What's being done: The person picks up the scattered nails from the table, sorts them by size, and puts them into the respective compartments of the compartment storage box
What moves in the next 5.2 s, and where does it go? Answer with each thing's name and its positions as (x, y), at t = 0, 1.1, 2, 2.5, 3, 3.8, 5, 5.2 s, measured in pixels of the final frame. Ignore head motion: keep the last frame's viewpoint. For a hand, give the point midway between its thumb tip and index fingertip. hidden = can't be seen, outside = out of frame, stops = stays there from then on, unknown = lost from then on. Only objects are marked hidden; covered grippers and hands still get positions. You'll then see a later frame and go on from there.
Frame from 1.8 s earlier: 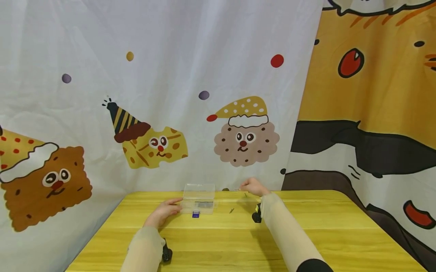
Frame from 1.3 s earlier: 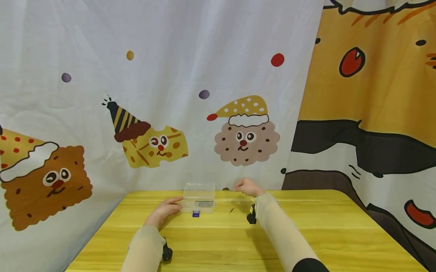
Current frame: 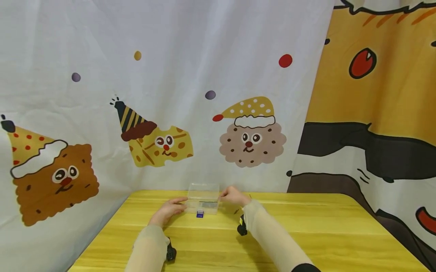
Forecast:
small metal nail: (218, 199) (213, 206) hidden hidden hidden hidden hidden hidden
small metal nail: (236, 212) (236, 212) (236, 212) (236, 212) (235, 211) (236, 210) (231, 191) (229, 190)
right hand: (220, 201) (213, 208) (237, 205) (239, 209) (239, 210) (240, 209) (234, 192) (232, 191)

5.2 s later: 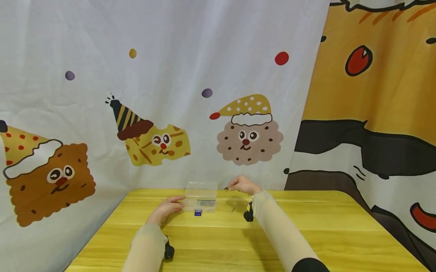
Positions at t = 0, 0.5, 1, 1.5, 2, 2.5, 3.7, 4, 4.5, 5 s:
small metal nail: (227, 188) (223, 188) (217, 195) (212, 200) (211, 201) hidden hidden hidden hidden hidden
right hand: (230, 189) (225, 190) (218, 194) (214, 202) (212, 203) (220, 198) (235, 208) stops

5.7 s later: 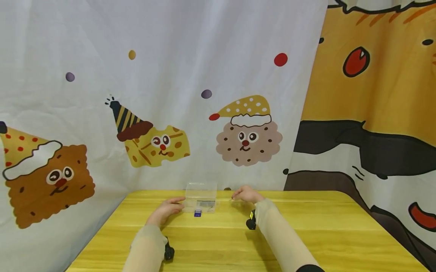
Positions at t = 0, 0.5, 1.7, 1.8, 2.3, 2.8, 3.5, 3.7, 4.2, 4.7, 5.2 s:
small metal nail: (232, 199) (228, 195) (213, 201) (213, 202) (211, 204) hidden hidden hidden hidden hidden hidden
right hand: (234, 199) (230, 196) (214, 203) (213, 204) (213, 205) (223, 196) (243, 188) (246, 189) (249, 193) (250, 195) (252, 197)

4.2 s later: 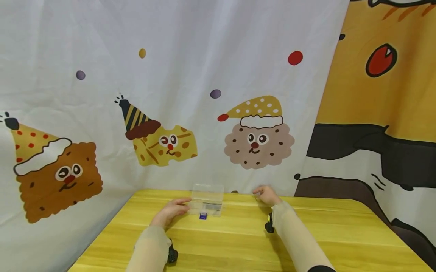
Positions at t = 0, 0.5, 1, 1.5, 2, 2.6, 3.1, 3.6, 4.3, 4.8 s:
small metal nail: (256, 199) (256, 199) (257, 200) (257, 200) (256, 196) (242, 193) (231, 193) (223, 200) (219, 207) (219, 209)
right hand: (257, 197) (258, 200) (260, 202) (259, 202) (258, 199) (243, 193) (232, 195) (224, 201) (219, 208) (219, 209)

